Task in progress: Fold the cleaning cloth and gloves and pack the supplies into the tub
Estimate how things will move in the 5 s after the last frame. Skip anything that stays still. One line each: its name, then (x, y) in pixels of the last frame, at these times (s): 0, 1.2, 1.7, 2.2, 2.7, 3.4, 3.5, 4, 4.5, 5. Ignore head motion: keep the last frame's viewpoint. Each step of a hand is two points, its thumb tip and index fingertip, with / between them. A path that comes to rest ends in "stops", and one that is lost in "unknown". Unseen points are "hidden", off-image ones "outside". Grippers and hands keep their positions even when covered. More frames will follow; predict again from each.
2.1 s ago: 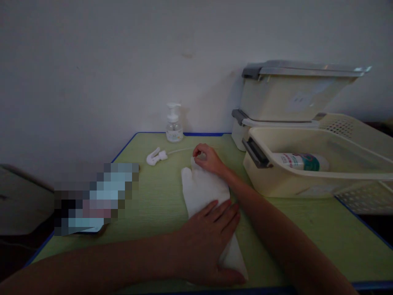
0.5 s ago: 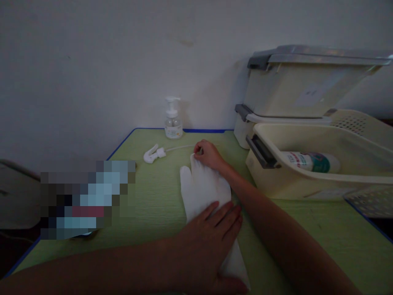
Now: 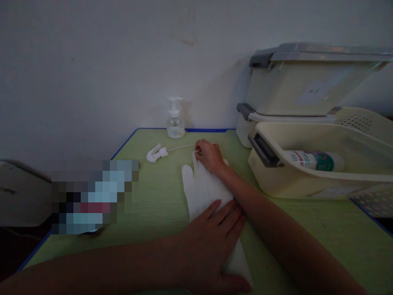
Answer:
right hand: (198, 152)/(195, 151) (199, 151)/(196, 154) (189, 156)/(189, 158) (186, 168)/(185, 169) (183, 163)/(184, 166) (186, 165)/(189, 164) (187, 167)/(190, 165) (186, 171)/(189, 167) stops

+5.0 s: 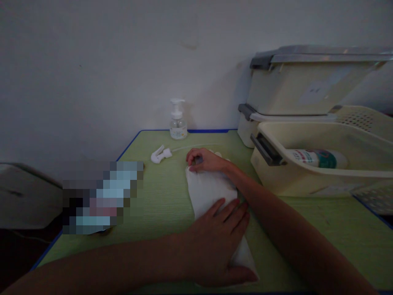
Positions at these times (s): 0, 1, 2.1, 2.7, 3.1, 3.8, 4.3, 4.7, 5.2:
right hand: (190, 170)/(191, 166) (192, 167)/(190, 167) (193, 152)/(194, 152) (209, 150)/(212, 150) (210, 150)/(210, 151) (212, 151)/(212, 150) (212, 151)/(211, 151) (211, 152)/(210, 151) (210, 149)/(206, 150)

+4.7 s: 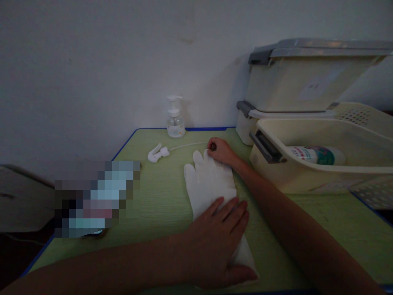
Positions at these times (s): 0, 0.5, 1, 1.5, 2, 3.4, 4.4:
right hand: (210, 151)/(208, 149) (208, 147)/(205, 148) (208, 143)/(206, 144) (219, 151)/(218, 151) (215, 153)/(218, 153) (219, 151)/(218, 153) (221, 150)/(216, 150)

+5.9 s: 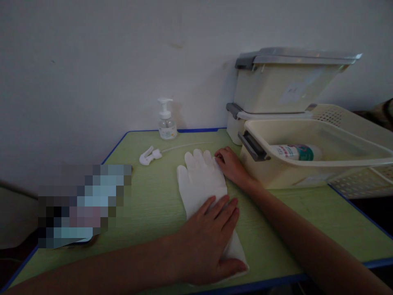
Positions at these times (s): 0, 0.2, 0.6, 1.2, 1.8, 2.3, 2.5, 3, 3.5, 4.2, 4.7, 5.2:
right hand: (218, 157)/(215, 159) (217, 158)/(215, 159) (217, 158)/(215, 158) (220, 155)/(214, 155) (220, 155)/(215, 159) (220, 155)/(216, 157) (220, 155)/(215, 158) (219, 157)/(215, 158) (221, 157)/(215, 157) (220, 155)/(214, 155) (205, 161)/(196, 157) (190, 180)/(185, 165)

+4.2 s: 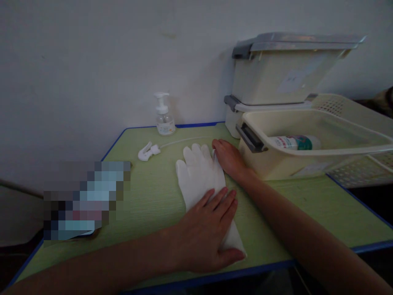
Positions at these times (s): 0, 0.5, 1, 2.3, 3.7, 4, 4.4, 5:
right hand: (219, 148)/(212, 149) (203, 155)/(195, 151) (189, 174)/(184, 159) (180, 188)/(173, 166) (187, 173)/(188, 154) (187, 172)/(189, 152) (189, 169)/(191, 150) (189, 167)/(194, 148)

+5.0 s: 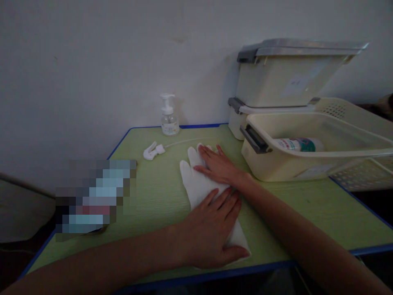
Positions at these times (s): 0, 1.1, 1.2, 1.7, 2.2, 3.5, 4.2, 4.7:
left hand: (253, 257)/(242, 202) (214, 175)/(200, 152) (212, 175)/(198, 154) unknown
right hand: (193, 167)/(198, 148) (197, 167)/(195, 151) (199, 162)/(196, 149) (214, 152)/(214, 153) (214, 152)/(214, 153) (213, 149)/(212, 149) stops

